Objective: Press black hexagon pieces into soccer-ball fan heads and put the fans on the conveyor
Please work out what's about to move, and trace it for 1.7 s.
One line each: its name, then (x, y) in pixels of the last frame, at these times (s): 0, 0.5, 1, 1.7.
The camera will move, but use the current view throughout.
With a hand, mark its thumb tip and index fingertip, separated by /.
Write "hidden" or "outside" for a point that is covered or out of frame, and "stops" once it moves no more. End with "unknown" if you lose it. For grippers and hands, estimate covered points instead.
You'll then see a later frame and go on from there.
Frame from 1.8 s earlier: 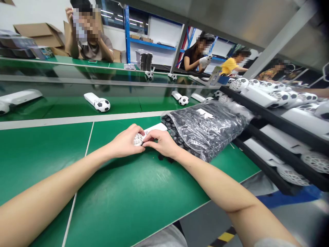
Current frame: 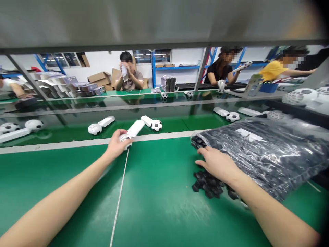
white soccer-ball fan: (132, 132) (130, 123) stops
white soccer-ball fan: (101, 126) (101, 126) (118, 127) (168, 170)
left hand: (132, 139)/(128, 134) (126, 122)/(121, 117) (118, 133)/(115, 128) (179, 175)/(168, 159)
right hand: (198, 160)/(199, 155) (208, 159)/(204, 161) (203, 158)/(201, 159) (189, 159)/(187, 161)

